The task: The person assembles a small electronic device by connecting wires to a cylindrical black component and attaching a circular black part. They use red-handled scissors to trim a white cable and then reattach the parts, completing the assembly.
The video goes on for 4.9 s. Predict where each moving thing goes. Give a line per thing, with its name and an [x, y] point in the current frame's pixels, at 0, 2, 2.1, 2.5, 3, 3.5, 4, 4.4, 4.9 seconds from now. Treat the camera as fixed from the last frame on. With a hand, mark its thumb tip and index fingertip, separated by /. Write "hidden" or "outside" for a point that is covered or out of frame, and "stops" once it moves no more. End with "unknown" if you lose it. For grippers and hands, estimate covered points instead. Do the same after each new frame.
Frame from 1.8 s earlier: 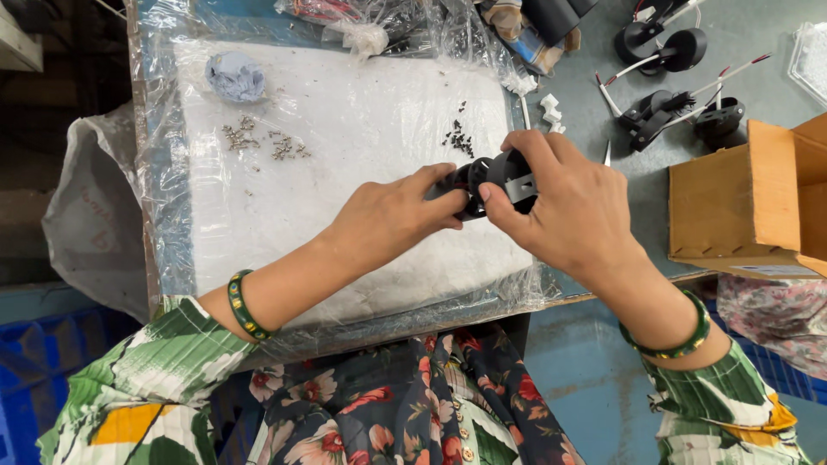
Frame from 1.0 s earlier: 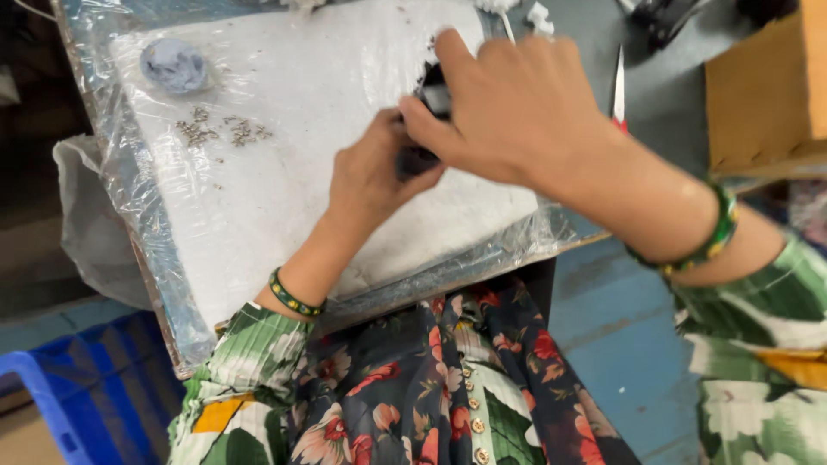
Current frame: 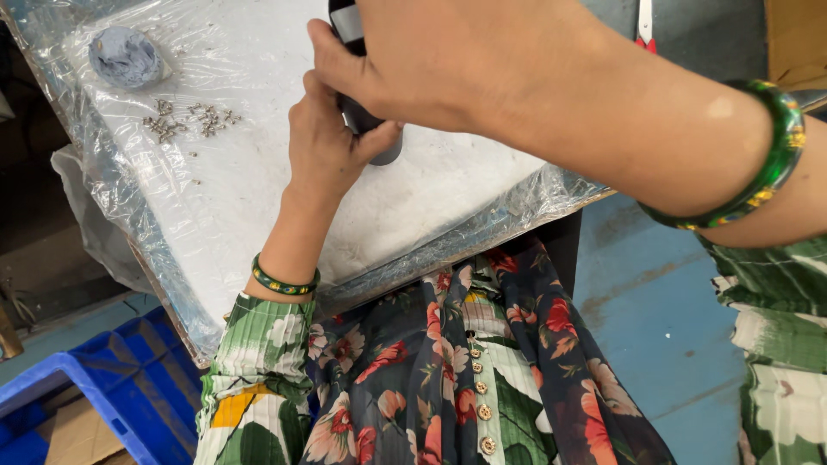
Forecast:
black cylindrical lamp housing: [373, 130] [389, 99] [389, 98] [384, 101] [379, 104] [391, 117] [383, 123] [377, 120] [388, 125]
black round swivel mount with vented cap: [349, 26] hidden hidden hidden [394, 50] [423, 96] [423, 122] [421, 123] [431, 123]
left hand: [406, 118]/[344, 76] [431, 106]/[381, 45] [432, 106]/[384, 48] unknown

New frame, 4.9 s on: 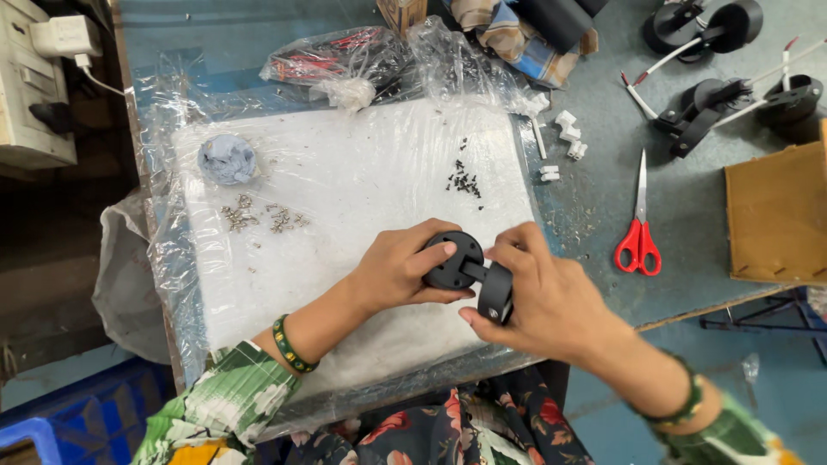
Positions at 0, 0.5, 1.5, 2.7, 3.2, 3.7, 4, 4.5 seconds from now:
black cylindrical lamp housing: [439, 266] [417, 267] [419, 255] [442, 258] [441, 256] [439, 259] [445, 272] [443, 291]
black round swivel mount with vented cap: [478, 275] [442, 270] [457, 266] [487, 268] [486, 264] [496, 264] [513, 275] [510, 293]
left hand: [467, 298]/[454, 244] [447, 292]/[445, 231] [438, 288]/[425, 232] [470, 289]/[454, 213] [470, 284]/[451, 208] [470, 292]/[451, 218] [474, 310]/[457, 231] [470, 331]/[463, 251]
right hand: [464, 315]/[493, 242] [445, 308]/[447, 226] [452, 302]/[480, 244] [474, 303]/[513, 252] [471, 293]/[509, 244] [487, 298]/[513, 239] [508, 306]/[528, 244] [514, 334]/[523, 262]

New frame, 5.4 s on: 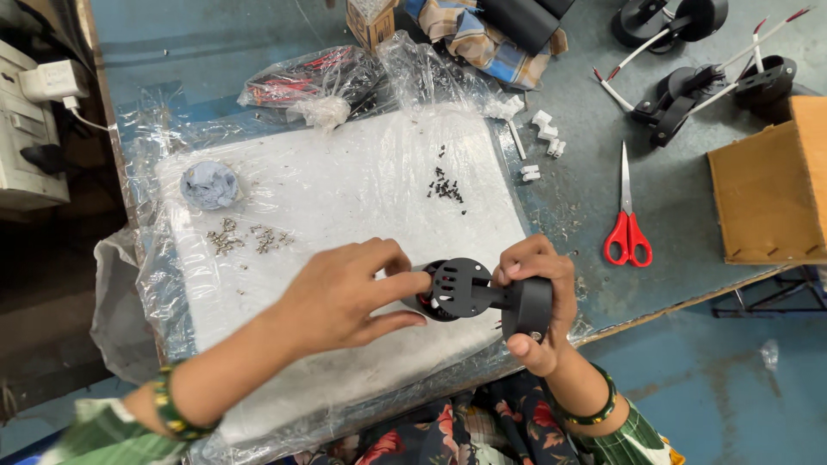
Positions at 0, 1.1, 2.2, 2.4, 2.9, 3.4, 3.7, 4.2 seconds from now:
black cylindrical lamp housing: [428, 297] [430, 300] [422, 292] [436, 268] [438, 252] [441, 256] [444, 254] [447, 247]
black round swivel mount with vented cap: [499, 298] [497, 302] [500, 285] [521, 251] [462, 263] [470, 257] [473, 248] [477, 246]
left hand: [417, 328]/[420, 293] [394, 309]/[430, 298] [402, 328]/[445, 274] [417, 302]/[465, 236] [434, 267]/[482, 215] [436, 260]/[488, 220] [434, 263]/[480, 236] [450, 266]/[490, 223]
right hand: [511, 340]/[517, 270] [503, 339]/[511, 273] [519, 318]/[524, 257] [540, 257]/[535, 204] [297, 242]/[255, 231] [76, 279]/[48, 336] [61, 289]/[32, 354] [58, 349]/[29, 408]

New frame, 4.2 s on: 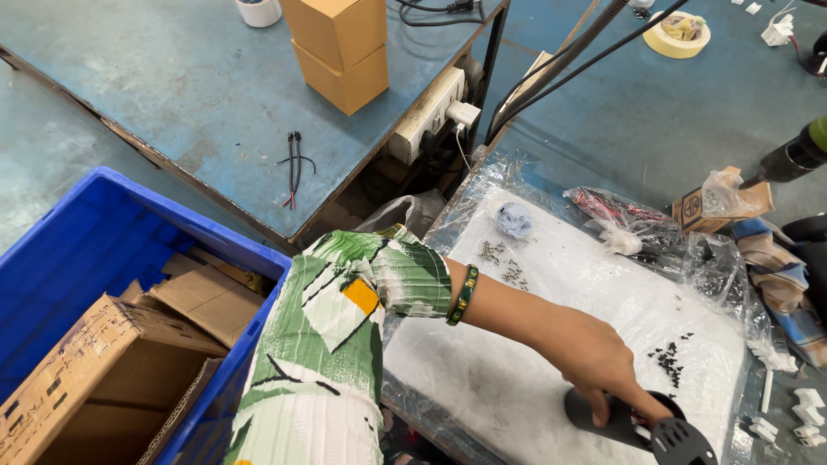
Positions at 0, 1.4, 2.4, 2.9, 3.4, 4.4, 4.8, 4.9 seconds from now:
black cylindrical lamp housing: [618, 418] [617, 422] [612, 422] [610, 425] [606, 419] [615, 440] [627, 453] [632, 453]
black round swivel mount with vented cap: [682, 444] outside outside outside outside outside outside outside
left hand: [605, 435]/[682, 441] [583, 440]/[644, 425] [588, 455]/[632, 407] [588, 461]/[643, 415] [599, 461]/[640, 411] [618, 426]/[661, 437] [639, 432]/[679, 440] [649, 432]/[686, 441]
right hand: [367, 233]/[327, 246] outside outside outside/[700, 445] outside/[711, 451] outside/[700, 437] outside/[698, 423] outside/[707, 412]

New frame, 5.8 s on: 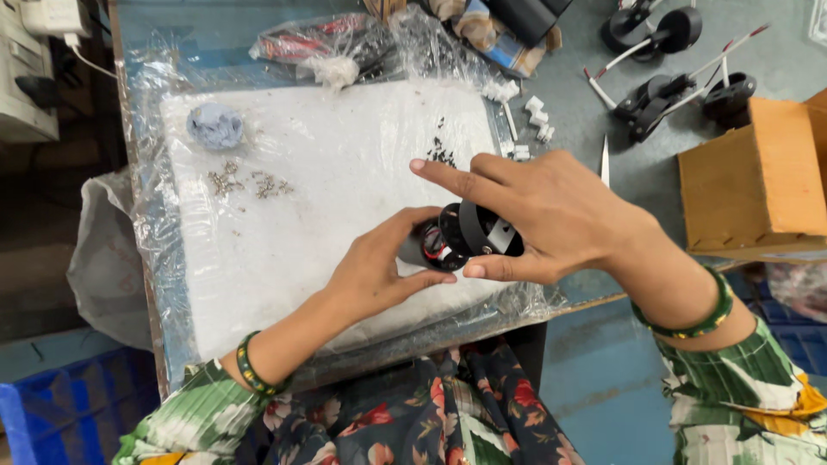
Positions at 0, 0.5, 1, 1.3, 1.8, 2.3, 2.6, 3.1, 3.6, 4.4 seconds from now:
black cylindrical lamp housing: [428, 244] [423, 237] [418, 239] [411, 241] [399, 237] [388, 233] hidden hidden hidden hidden
black round swivel mount with vented cap: [481, 231] [478, 233] [474, 234] [458, 235] [441, 237] [441, 241] [433, 244] [399, 230] [393, 238] [394, 238]
left hand: [450, 286]/[438, 210] [446, 276]/[435, 202] [440, 275]/[429, 202] [426, 269]/[417, 203] [417, 268]/[412, 212] [412, 267]/[405, 215] [401, 261]/[400, 218] [383, 250]/[386, 206] [371, 250]/[373, 208] [371, 242]/[375, 200]
right hand: [468, 270]/[428, 159] [457, 274]/[412, 176] [451, 261]/[402, 178] [433, 259]/[397, 172] [434, 262]/[401, 187] [430, 265]/[403, 196] [427, 272]/[399, 195] [404, 261]/[418, 200] [393, 266]/[416, 204] [394, 269]/[413, 197]

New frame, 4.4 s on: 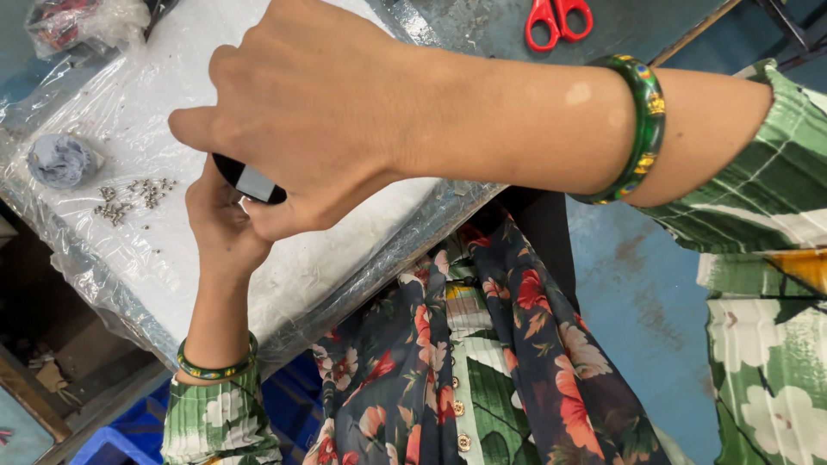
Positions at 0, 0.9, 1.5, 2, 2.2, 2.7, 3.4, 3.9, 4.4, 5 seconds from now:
black cylindrical lamp housing: hidden hidden [256, 157] [247, 171] [246, 168] hidden hidden hidden hidden hidden
black round swivel mount with vented cap: [251, 181] [260, 175] [296, 143] [273, 153] [268, 160] [258, 165] [226, 186] [234, 182] [230, 195] [225, 187]
left hand: [282, 184]/[258, 137] [291, 189]/[267, 142] [304, 195]/[252, 126] [299, 184]/[263, 127] [299, 184]/[267, 130] [293, 183]/[270, 135] [269, 193]/[250, 163] [269, 190]/[239, 144] [272, 192]/[256, 172] [264, 186]/[229, 136]
right hand: [275, 213]/[243, 120] [275, 211]/[248, 123] [287, 183]/[265, 93] [274, 177]/[238, 98] [271, 188]/[243, 109] [267, 191]/[248, 117] [242, 201]/[234, 130] [250, 204]/[235, 135] [256, 208]/[272, 136] [246, 193]/[218, 113]

